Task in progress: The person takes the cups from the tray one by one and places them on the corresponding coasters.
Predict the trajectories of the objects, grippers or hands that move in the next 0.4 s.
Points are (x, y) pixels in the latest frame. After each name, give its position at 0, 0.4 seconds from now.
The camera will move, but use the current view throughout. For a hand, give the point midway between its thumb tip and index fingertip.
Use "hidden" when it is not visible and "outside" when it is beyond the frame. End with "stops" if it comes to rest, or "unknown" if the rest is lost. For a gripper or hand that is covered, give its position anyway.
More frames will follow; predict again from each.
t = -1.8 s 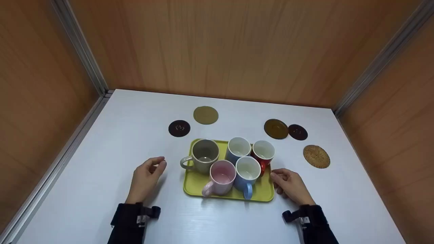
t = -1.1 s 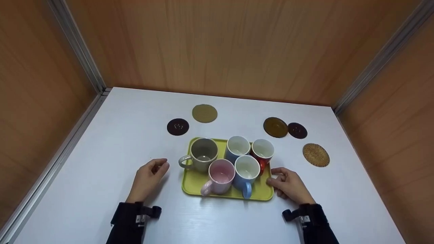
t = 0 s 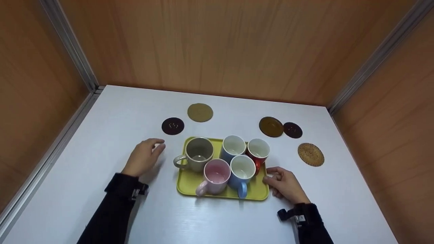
left hand: (161, 144) (177, 124)

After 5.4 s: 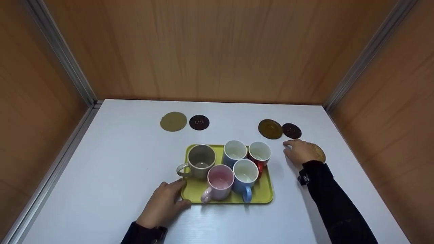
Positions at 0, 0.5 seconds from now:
right hand: (281, 147) (277, 139)

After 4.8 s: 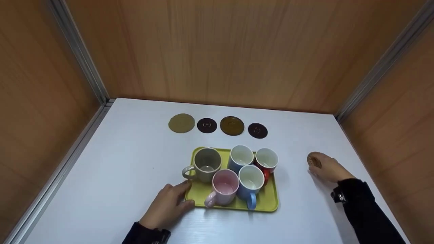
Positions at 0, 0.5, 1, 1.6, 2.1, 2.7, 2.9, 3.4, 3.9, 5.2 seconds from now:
patterned cork coaster: (317, 161) (319, 163) (320, 163) (311, 153) (285, 137) stops
left hand: (191, 193) (190, 193) (191, 193) (190, 193) (191, 193) (190, 193) (190, 192) (190, 193) (190, 193) (190, 179)
right hand: (307, 161) (312, 169) (319, 169) (309, 159) (284, 149) (282, 148) (282, 155) (274, 172) (270, 173) (269, 175)

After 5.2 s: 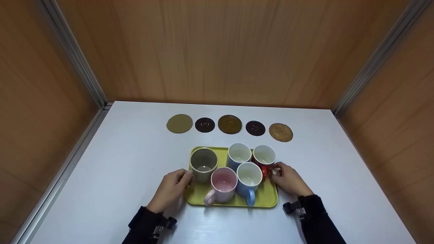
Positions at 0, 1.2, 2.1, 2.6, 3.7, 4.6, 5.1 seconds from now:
gray-beige mug: (203, 165) (193, 144) (180, 113) stops
left hand: (189, 178) (184, 161) (177, 124) (178, 124) (208, 196) stops

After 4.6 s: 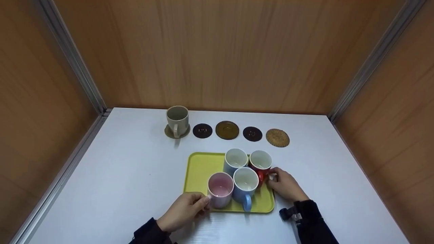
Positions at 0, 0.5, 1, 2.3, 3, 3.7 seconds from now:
pink mug: (220, 190) (219, 190) (214, 184) (202, 148) (202, 121) (201, 120)
left hand: (206, 204) (206, 204) (201, 199) (192, 163) (198, 133) (198, 129)

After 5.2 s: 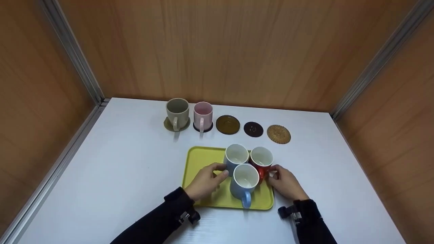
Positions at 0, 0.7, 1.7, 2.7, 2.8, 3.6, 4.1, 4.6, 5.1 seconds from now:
light blue mug: (245, 182) (245, 181) (227, 185) (209, 179) (209, 179) (203, 174) (200, 169) (208, 136) (224, 116)

